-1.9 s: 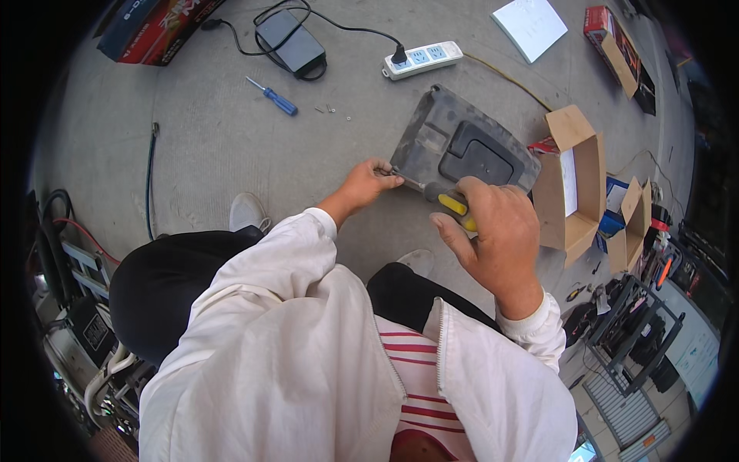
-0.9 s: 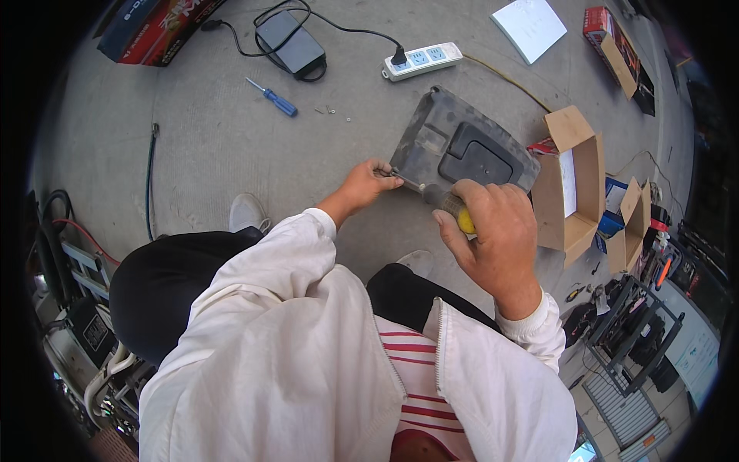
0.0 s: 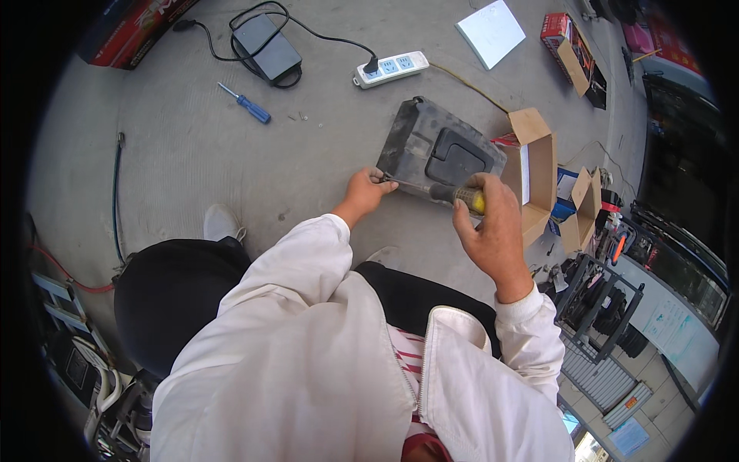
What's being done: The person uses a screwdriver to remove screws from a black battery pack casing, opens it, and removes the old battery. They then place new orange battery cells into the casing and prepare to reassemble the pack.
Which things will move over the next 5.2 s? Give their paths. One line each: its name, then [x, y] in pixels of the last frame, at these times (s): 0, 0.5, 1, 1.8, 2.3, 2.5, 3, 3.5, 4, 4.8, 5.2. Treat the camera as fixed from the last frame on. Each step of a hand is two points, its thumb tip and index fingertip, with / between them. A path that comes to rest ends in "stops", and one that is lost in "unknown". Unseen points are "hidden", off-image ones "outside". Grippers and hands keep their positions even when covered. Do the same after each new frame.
yellow and black screwdriver: [448, 194] [440, 205] [440, 207] [443, 206] [445, 206] [446, 206] [438, 202] [445, 202] [448, 198] [443, 197] [452, 200]
left hand: [395, 185]/[383, 175] [397, 188]/[386, 178] [399, 187]/[387, 178] [404, 187]/[391, 178] [404, 188]/[391, 178] [404, 187]/[391, 178] [400, 189]/[388, 180] [382, 182]/[374, 175] [369, 175]/[367, 167] [371, 175]/[367, 168] [385, 184]/[379, 177]
right hand: [456, 199]/[472, 185] [450, 227]/[464, 206] [456, 225]/[465, 201] [458, 223]/[471, 205] [462, 225]/[472, 203] [463, 226]/[472, 205] [452, 216]/[467, 198] [441, 224]/[458, 206] [433, 206]/[458, 197] [431, 206]/[452, 197] [445, 215]/[467, 200]

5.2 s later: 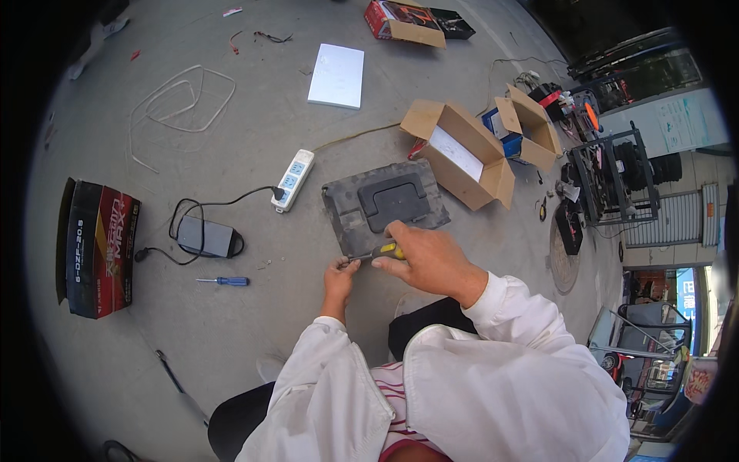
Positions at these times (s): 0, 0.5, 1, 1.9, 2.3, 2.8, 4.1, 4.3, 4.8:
left hand: [358, 260]/[352, 258] [362, 260]/[355, 258] [362, 259]/[352, 256] [364, 259]/[354, 256] [363, 261]/[354, 258] [364, 257]/[355, 255] [334, 253]/[347, 260] [333, 255]/[347, 259] [345, 257]/[349, 258]
right hand: [389, 263]/[396, 239] [389, 265]/[389, 239] [386, 265]/[386, 239] [398, 264]/[395, 241] [392, 264]/[388, 242] [387, 261]/[391, 239] [395, 255]/[393, 235] [404, 255]/[396, 238] [397, 259]/[394, 242]

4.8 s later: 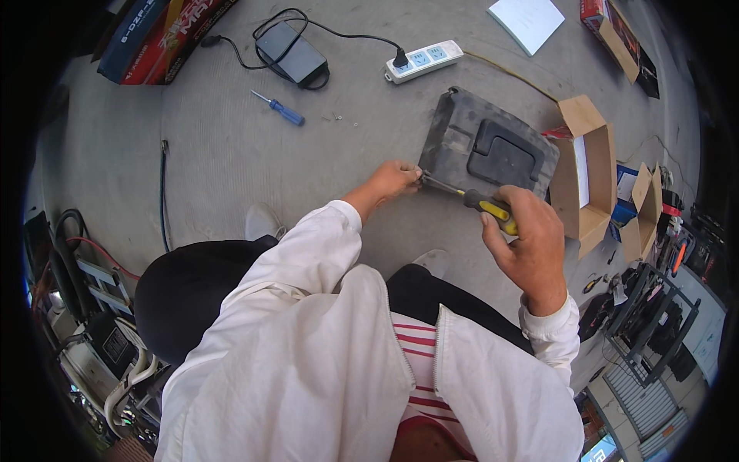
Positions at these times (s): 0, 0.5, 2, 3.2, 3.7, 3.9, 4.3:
left hand: [421, 171]/[422, 175] [422, 175]/[421, 177] [422, 173]/[421, 176] [399, 157]/[401, 162] [415, 177]/[421, 174] [416, 176]/[422, 173] [421, 170]/[424, 171]

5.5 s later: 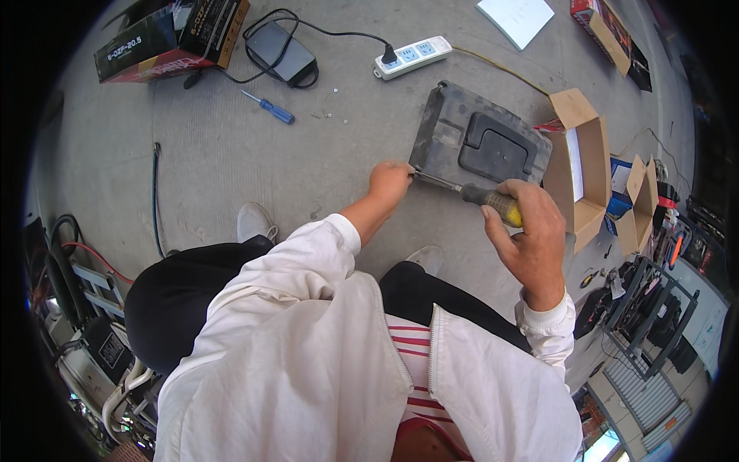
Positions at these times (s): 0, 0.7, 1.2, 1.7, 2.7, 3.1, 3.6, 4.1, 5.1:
yellow and black screwdriver: [476, 195] [472, 196] [473, 196] [479, 200] [490, 176] [547, 170] [494, 176] [474, 171] [461, 165]
black battery pack casing: [479, 141] [479, 141] [479, 141] [479, 141] [479, 141] [489, 149] [487, 155] [484, 151] [482, 143]
left hand: [411, 169]/[411, 169] [409, 167]/[414, 171] [409, 169]/[412, 173] [411, 165]/[416, 170] [349, 120]/[351, 126] [440, 175]/[417, 146] [425, 153]/[409, 147] [426, 153]/[422, 151] [428, 152]/[424, 154]
right hand: [487, 210]/[505, 193] [487, 222]/[500, 195] [488, 222]/[502, 192] [499, 224]/[508, 198] [514, 201]/[533, 180] [572, 195]/[588, 184] [512, 189]/[532, 172] [481, 188]/[504, 166] [465, 187]/[478, 159]

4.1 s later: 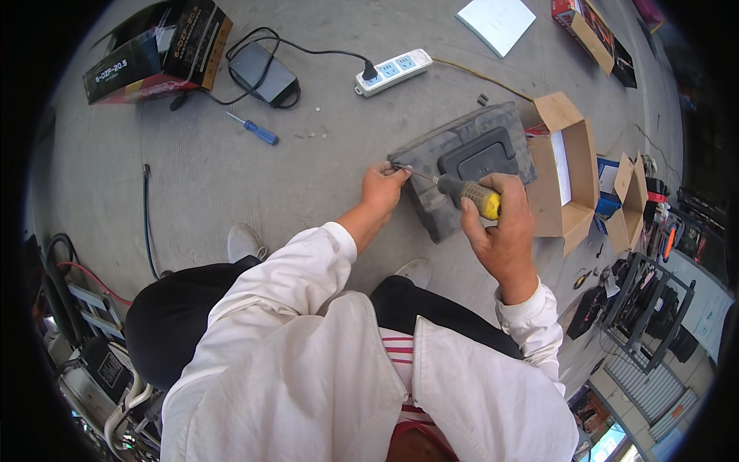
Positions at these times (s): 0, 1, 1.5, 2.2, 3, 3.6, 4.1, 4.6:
yellow and black screwdriver: [454, 187] [439, 183] [441, 185] [447, 181] [445, 182] [444, 182] [443, 185] [447, 180]
right hand: [462, 203]/[484, 180] [444, 204]/[456, 176] [447, 209]/[458, 181] [458, 207]/[466, 176] [457, 209]/[467, 178] [458, 207]/[468, 176] stops

